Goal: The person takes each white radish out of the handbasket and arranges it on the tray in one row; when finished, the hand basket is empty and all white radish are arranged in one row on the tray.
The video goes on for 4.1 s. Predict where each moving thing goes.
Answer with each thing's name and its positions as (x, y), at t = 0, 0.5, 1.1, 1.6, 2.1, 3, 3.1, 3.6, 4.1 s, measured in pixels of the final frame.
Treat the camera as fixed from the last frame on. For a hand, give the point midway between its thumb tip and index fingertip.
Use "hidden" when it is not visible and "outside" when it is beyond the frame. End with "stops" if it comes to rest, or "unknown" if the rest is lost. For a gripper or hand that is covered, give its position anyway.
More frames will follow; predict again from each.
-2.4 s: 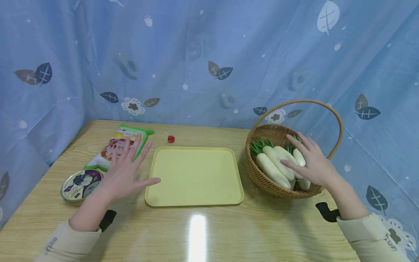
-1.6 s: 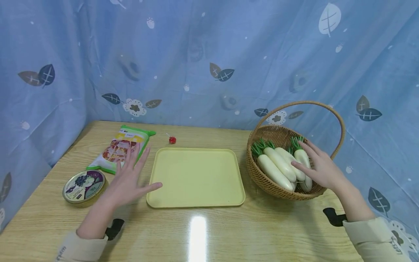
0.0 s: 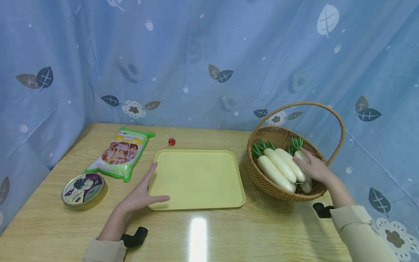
white radish with green leaves: (304, 170) (304, 171) (305, 170) (309, 165) (309, 166) (303, 167) (302, 168) (293, 171) (279, 173)
right hand: (300, 152) (300, 152) (300, 153) (305, 147) (307, 149) (303, 151) (302, 152) (292, 154) (277, 157)

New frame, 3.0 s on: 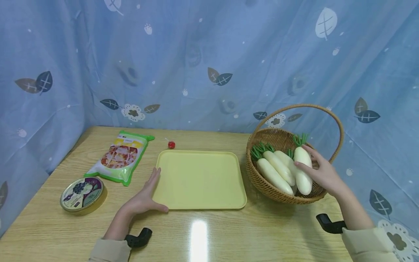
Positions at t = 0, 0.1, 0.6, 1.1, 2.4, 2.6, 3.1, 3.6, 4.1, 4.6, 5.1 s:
white radish with green leaves: (303, 170) (302, 171) (293, 175) (280, 177) (242, 179) (234, 181) (219, 182) (208, 180) (196, 180) (183, 183) (176, 184)
right hand: (303, 153) (302, 154) (292, 157) (277, 160) (238, 164) (229, 165) (214, 168) (203, 167) (192, 168) (178, 171) (172, 171)

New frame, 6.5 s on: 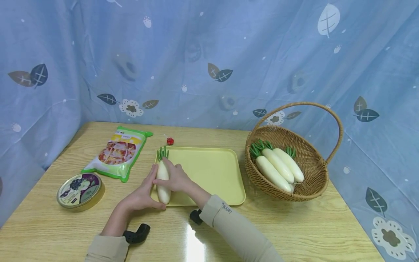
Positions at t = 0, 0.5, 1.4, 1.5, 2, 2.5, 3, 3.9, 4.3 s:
right hand: (158, 169) (162, 164) (180, 160) (183, 160) (204, 157) (230, 156) (253, 156) (280, 154) (286, 152)

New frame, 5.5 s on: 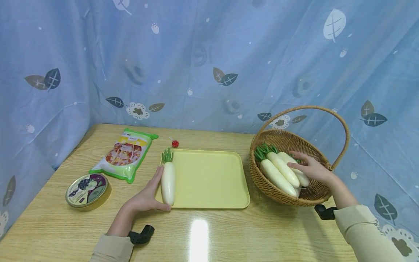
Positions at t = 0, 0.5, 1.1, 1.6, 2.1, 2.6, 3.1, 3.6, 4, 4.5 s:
white radish with green leaves: (295, 168) (294, 168) (297, 169) (299, 174) (302, 170) (302, 168) (301, 166) (299, 172) (291, 180) (279, 187)
right hand: (292, 158) (293, 159) (295, 160) (297, 165) (303, 159) (301, 155) (301, 154) (298, 160) (290, 168) (277, 174)

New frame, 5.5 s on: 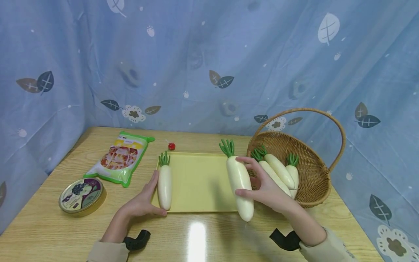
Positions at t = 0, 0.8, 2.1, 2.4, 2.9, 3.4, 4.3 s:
white radish with green leaves: (240, 186) (226, 182) (208, 180) (203, 182) (196, 184) (191, 184) (182, 186)
right hand: (237, 175) (224, 172) (205, 172) (199, 175) (192, 176) (186, 177) (176, 179)

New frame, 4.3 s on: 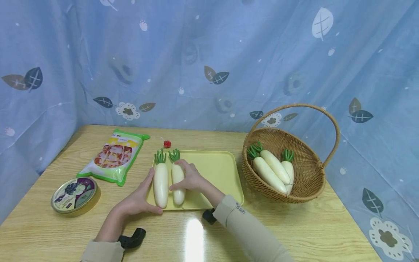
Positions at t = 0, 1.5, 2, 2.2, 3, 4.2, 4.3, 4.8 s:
right hand: (172, 177) (167, 180) (172, 176) (176, 174) (192, 169) (223, 157) (226, 156) (246, 151)

